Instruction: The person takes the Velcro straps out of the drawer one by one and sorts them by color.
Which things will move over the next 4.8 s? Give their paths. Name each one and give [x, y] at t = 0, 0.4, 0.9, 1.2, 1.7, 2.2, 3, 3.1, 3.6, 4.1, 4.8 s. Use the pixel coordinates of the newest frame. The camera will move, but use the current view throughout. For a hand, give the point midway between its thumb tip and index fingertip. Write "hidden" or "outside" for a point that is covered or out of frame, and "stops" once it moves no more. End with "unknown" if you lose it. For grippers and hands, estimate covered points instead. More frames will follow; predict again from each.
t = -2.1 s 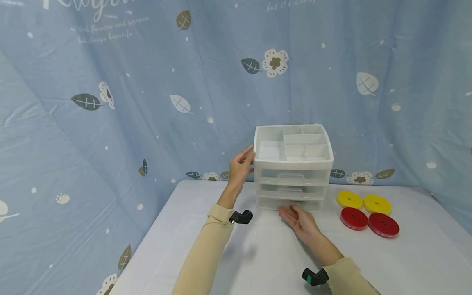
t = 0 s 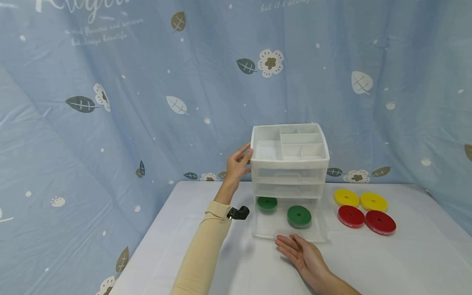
green Velcro strap roll: [299, 216] [299, 216] [299, 216] [299, 216] [299, 216] [296, 216] [297, 216] [297, 216] [298, 217] [298, 218] [310, 211]
right hand: [291, 237] [290, 237] [283, 239] [280, 235] [289, 222] [292, 219] [289, 222] [289, 222] [290, 222] [289, 222] [301, 214]

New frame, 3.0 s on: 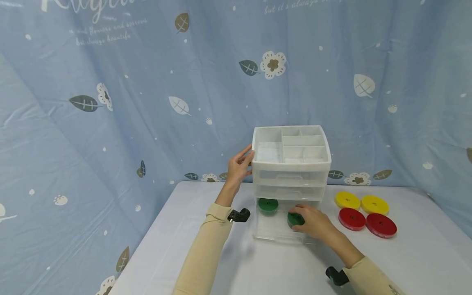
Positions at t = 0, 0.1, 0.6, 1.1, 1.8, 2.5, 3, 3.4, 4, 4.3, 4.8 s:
green Velcro strap roll: [299, 218] [300, 218] [300, 218] [300, 219] [313, 212] [348, 214] [359, 234] stops
right hand: [290, 223] [290, 223] [291, 224] [290, 224] [302, 215] [337, 216] [349, 240] [350, 245] stops

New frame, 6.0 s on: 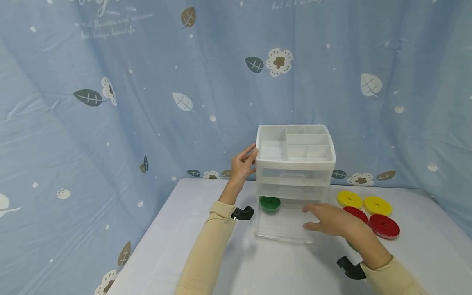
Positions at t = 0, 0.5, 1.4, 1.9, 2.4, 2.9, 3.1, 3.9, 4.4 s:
green Velcro strap roll: [270, 203] [270, 203] [270, 204] [271, 206] [272, 212] [272, 215] [272, 215] [272, 215] [277, 214]
right hand: [303, 225] [280, 215] [262, 210] [261, 209] [263, 217] [263, 220] [264, 219] [263, 220] [268, 217]

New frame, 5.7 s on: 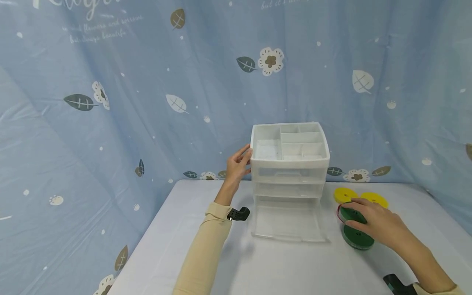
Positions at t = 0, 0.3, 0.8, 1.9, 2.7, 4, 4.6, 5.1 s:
green Velcro strap roll: [354, 216] [384, 228] [396, 242] [390, 243] stops
right hand: [345, 220] [375, 232] [388, 248] [380, 250] [349, 243] [287, 238] [287, 236] unknown

